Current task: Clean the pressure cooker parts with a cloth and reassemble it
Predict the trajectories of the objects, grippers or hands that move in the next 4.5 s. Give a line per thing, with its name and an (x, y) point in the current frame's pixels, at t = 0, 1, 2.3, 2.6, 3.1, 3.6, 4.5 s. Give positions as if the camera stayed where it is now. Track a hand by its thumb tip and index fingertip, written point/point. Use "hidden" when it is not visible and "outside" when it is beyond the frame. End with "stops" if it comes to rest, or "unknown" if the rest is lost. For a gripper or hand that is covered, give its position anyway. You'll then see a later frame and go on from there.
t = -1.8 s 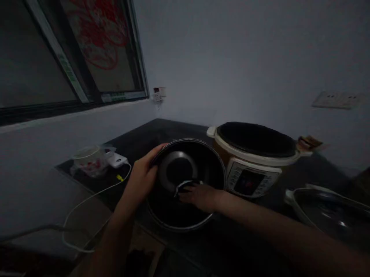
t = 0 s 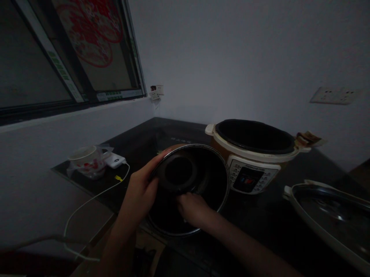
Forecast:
black cloth with white edge: (185, 199) (182, 161) (181, 171) (172, 193) (203, 173) (191, 193) (194, 205)
left hand: (159, 177)/(169, 152) (158, 176)/(169, 151) (155, 174)/(164, 147) (156, 172)/(162, 149) (162, 178)/(171, 161) (160, 185)/(168, 168) (178, 222)/(184, 211)
right hand: (180, 204)/(175, 207) (181, 176)/(173, 159) (170, 189)/(175, 167) (165, 210)/(156, 198) (196, 189)/(191, 179) (184, 205)/(177, 196) (190, 223)/(181, 210)

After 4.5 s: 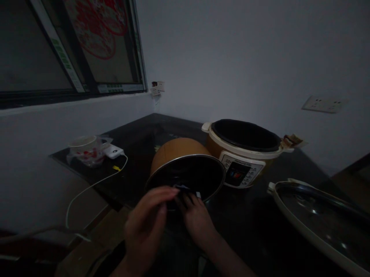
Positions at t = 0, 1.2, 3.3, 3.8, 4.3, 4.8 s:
gold inner cooking pot: (185, 175) hidden hidden (196, 208) (192, 218) (192, 217)
black cloth with white edge: (186, 195) (216, 242) (202, 228) (196, 216) (200, 202) (209, 187)
right hand: (182, 211)/(175, 199) (226, 248)/(221, 231) outside/(170, 246) (180, 257)/(172, 209) (203, 215)/(186, 196) (202, 209)/(188, 181)

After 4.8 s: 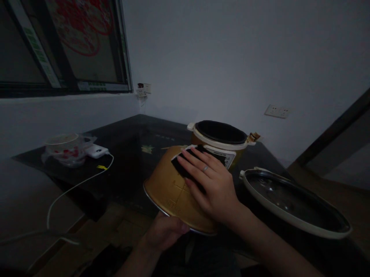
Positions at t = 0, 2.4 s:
gold inner cooking pot: (180, 190) (200, 179)
black cloth with white edge: (193, 162) (183, 165)
left hand: (187, 229)/(188, 193) (149, 181)/(161, 178)
right hand: (188, 178)/(177, 160) (168, 192)/(161, 168)

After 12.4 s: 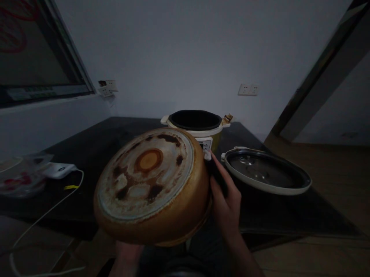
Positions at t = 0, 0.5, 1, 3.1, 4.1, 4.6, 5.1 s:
gold inner cooking pot: hidden (155, 172) (161, 163) (150, 199) (132, 170) (134, 175) (137, 182)
black cloth with white edge: (216, 173) (209, 149) (163, 210) (237, 182) (111, 210) (178, 205) (142, 215)
right hand: (209, 179)/(211, 156) (207, 150)/(204, 138) (174, 220)/(156, 207) (219, 205)/(248, 183) outside/(6, 273) (178, 215)/(163, 219) (140, 237)/(109, 223)

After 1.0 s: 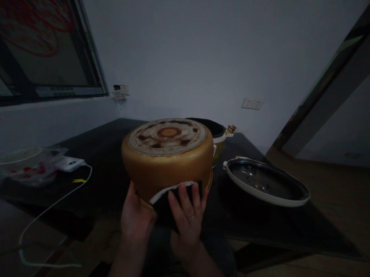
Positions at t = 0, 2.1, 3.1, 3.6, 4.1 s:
gold inner cooking pot: (168, 164) (165, 191) (143, 167) (146, 172) (149, 178)
black cloth with white edge: (173, 203) (240, 184) (134, 195) (183, 203) (157, 204)
left hand: (140, 178)/(151, 163) (79, 201)/(103, 174) (83, 239)/(92, 196) unknown
right hand: (180, 214)/(170, 198) (223, 204)/(249, 186) (92, 240)/(60, 232) (181, 214)/(169, 214) (152, 224)/(133, 206)

